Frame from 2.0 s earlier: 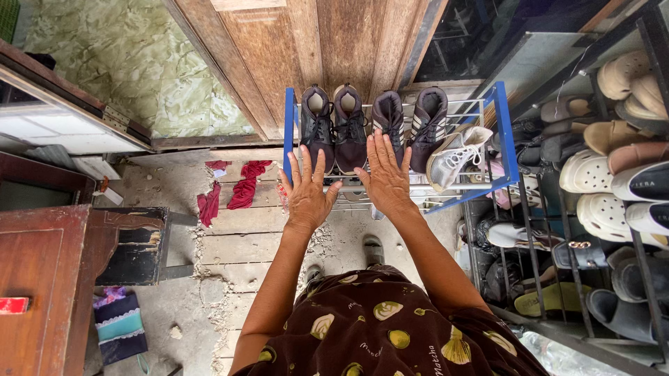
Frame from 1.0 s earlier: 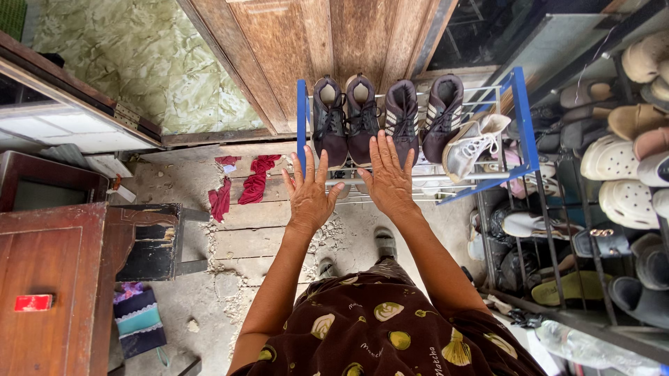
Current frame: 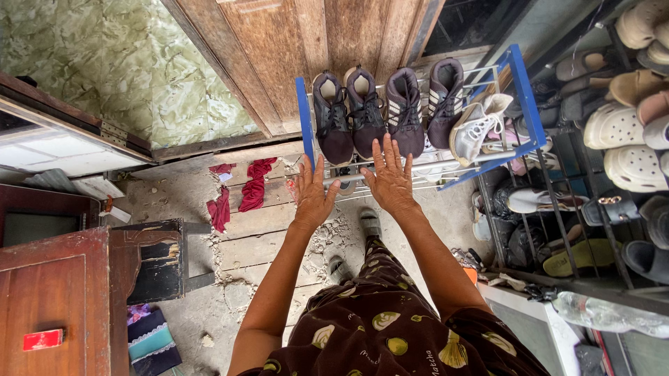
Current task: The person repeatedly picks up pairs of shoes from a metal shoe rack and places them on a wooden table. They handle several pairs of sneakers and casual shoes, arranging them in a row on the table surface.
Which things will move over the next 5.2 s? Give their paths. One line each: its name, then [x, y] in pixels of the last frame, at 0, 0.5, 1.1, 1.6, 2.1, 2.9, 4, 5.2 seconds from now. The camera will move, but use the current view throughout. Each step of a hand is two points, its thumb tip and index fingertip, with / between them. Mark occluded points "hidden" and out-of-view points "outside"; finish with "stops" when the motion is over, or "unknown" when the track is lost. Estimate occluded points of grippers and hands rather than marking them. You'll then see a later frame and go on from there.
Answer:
plain dark sneaker: [332, 118] [332, 118] [341, 127] [342, 130] [343, 134] [339, 141] [330, 156] outside
plain dark sneaker: [365, 112] [365, 112] [375, 118] [373, 119] [378, 109] [367, 129] [365, 147] outside
left hand: [339, 181]/[320, 156] [343, 170]/[322, 153] [346, 165]/[316, 152] [336, 159]/[314, 156] [339, 162]/[316, 160] [333, 165]/[312, 163] [324, 173]/[307, 167] outside
right hand: [362, 170]/[375, 140] [366, 160]/[378, 132] [362, 165]/[374, 127] [363, 162]/[370, 129] [368, 146]/[387, 120] [357, 153]/[377, 133] [356, 152]/[385, 136] [156, 346]/[180, 301]

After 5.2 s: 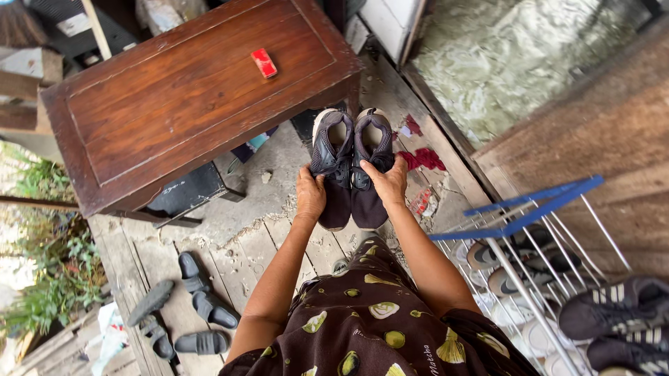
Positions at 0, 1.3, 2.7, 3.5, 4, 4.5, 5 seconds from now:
plain dark sneaker: [332, 167] [210, 116] [182, 101] [178, 106] [147, 115] [76, 126] [76, 108]
plain dark sneaker: [371, 167] [234, 93] [215, 88] [204, 88] [172, 96] [110, 103] [117, 84]
left hand: [321, 174]/[309, 163] [209, 130]/[199, 131] [204, 131]/[176, 111] [207, 140]/[176, 136] [169, 152]/[150, 147] [116, 159]/[86, 151] [130, 143]/[110, 136]
right hand: [362, 163]/[393, 155] [230, 97]/[250, 84] [235, 120]/[247, 94] [230, 120]/[238, 98] [202, 125]/[208, 107] [143, 137]/[152, 121] [162, 127]/[171, 115]

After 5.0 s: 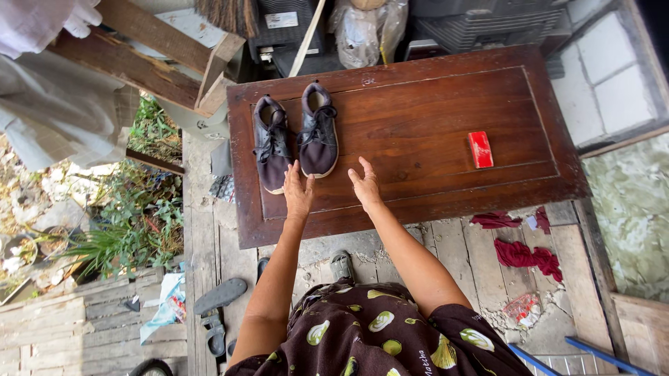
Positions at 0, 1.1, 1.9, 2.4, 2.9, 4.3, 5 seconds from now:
left hand: [313, 176]/[295, 161] [503, 239]/[501, 218] [562, 288]/[565, 270] [617, 353]/[623, 336] outside outside outside
right hand: [350, 171]/[359, 158] [540, 256]/[545, 246] [592, 335]/[594, 327] outside outside outside outside

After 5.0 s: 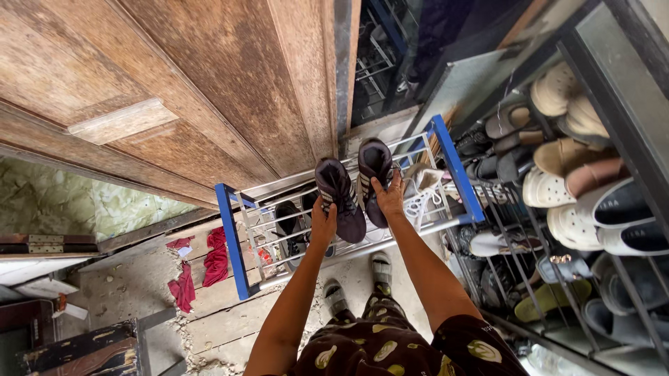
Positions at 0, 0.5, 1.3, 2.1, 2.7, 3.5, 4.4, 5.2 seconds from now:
dark sneaker with white stripes: [339, 198] [342, 202] [343, 193] [339, 192] [340, 193] [307, 235] outside outside
dark sneaker with white stripes: [375, 180] [369, 189] [373, 186] [371, 185] [371, 188] [340, 218] [248, 348] outside
left hand: [333, 204]/[321, 195] [338, 198]/[320, 191] [342, 195]/[321, 183] [335, 200]/[318, 195] [330, 205]/[321, 195] [299, 253]/[285, 242] outside outside
right hand: [371, 178]/[398, 167] [364, 177]/[390, 164] [362, 187]/[394, 167] [362, 195]/[391, 175] [379, 187]/[387, 176] [350, 216]/[353, 204] [262, 337]/[258, 321] outside

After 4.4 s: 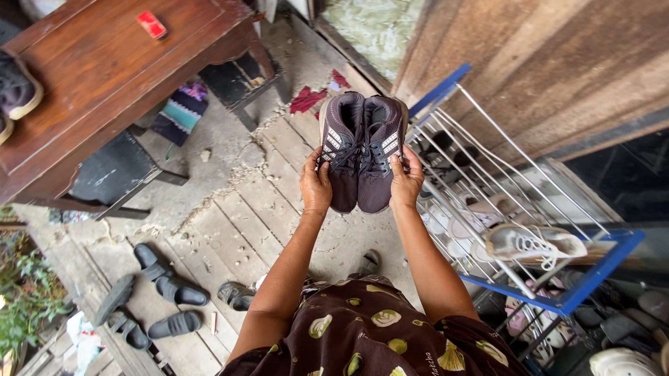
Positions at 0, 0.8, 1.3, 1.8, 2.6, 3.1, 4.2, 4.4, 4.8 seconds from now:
plain dark sneaker: [2, 125] [2, 125] [2, 125] [2, 125] [2, 125] [2, 125] [2, 125] [2, 125] outside
plain dark sneaker: [15, 86] [15, 86] [15, 86] [15, 86] [15, 86] [15, 86] [15, 86] [15, 86] [19, 65]
dark sneaker with white stripes: [342, 150] [165, 152] [113, 126] [83, 88] [47, 44] [74, 50] [29, 46] stops
dark sneaker with white stripes: [380, 153] [199, 140] [142, 107] [108, 65] [75, 28] [86, 24] [71, 21] stops
left hand: [325, 163]/[319, 149] [165, 169]/[152, 157] [119, 148]/[104, 137] [93, 113]/[77, 103] [56, 68]/[43, 58] [82, 73]/[70, 60] [46, 101]/[19, 95] [36, 112]/[8, 109] [38, 126]/[4, 124]
right hand: [392, 157]/[400, 146] [234, 140]/[238, 126] [182, 109]/[183, 96] [149, 70]/[149, 59] [118, 41]/[121, 30] [127, 34]/[136, 21] [77, 81]/[78, 65] [58, 92]/[61, 74] [54, 109]/[64, 80]

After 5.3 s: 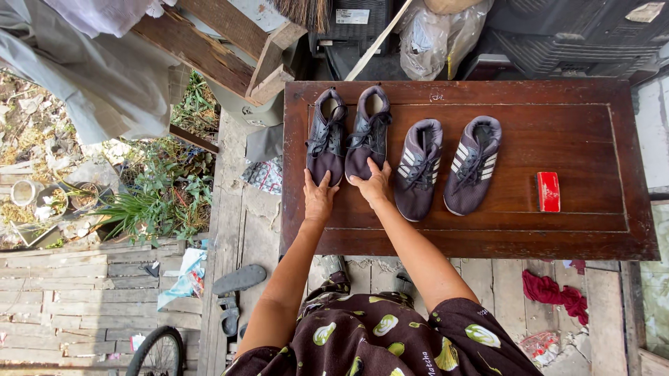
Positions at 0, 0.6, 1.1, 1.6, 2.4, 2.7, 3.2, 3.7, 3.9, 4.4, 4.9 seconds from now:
plain dark sneaker: [326, 137] [312, 115] stops
plain dark sneaker: [368, 134] [348, 112] stops
dark sneaker with white stripes: [418, 169] [418, 169] [418, 169] [418, 169] [428, 168] [432, 154] [406, 115] [392, 106] stops
dark sneaker with white stripes: [473, 165] [473, 165] [473, 165] [473, 165] [477, 162] [467, 153] [439, 113] [425, 101] stops
left hand: [336, 188]/[328, 172] [324, 167]/[312, 150] [335, 171]/[318, 152] [393, 197]/[375, 175] [418, 217]/[404, 183] [416, 204]/[406, 174] [399, 169]/[386, 146] [393, 164]/[382, 141] [395, 161]/[386, 139] [406, 174]/[395, 152] [437, 210]/[429, 185]
right hand: [350, 179]/[370, 158] [341, 160]/[355, 139] [357, 164]/[376, 143] [420, 188]/[442, 167] [438, 200]/[477, 177] [433, 194]/[468, 166] [416, 162]/[441, 130] [410, 153]/[423, 127] [415, 157]/[424, 135] [428, 164]/[439, 144] [482, 197]/[497, 182]

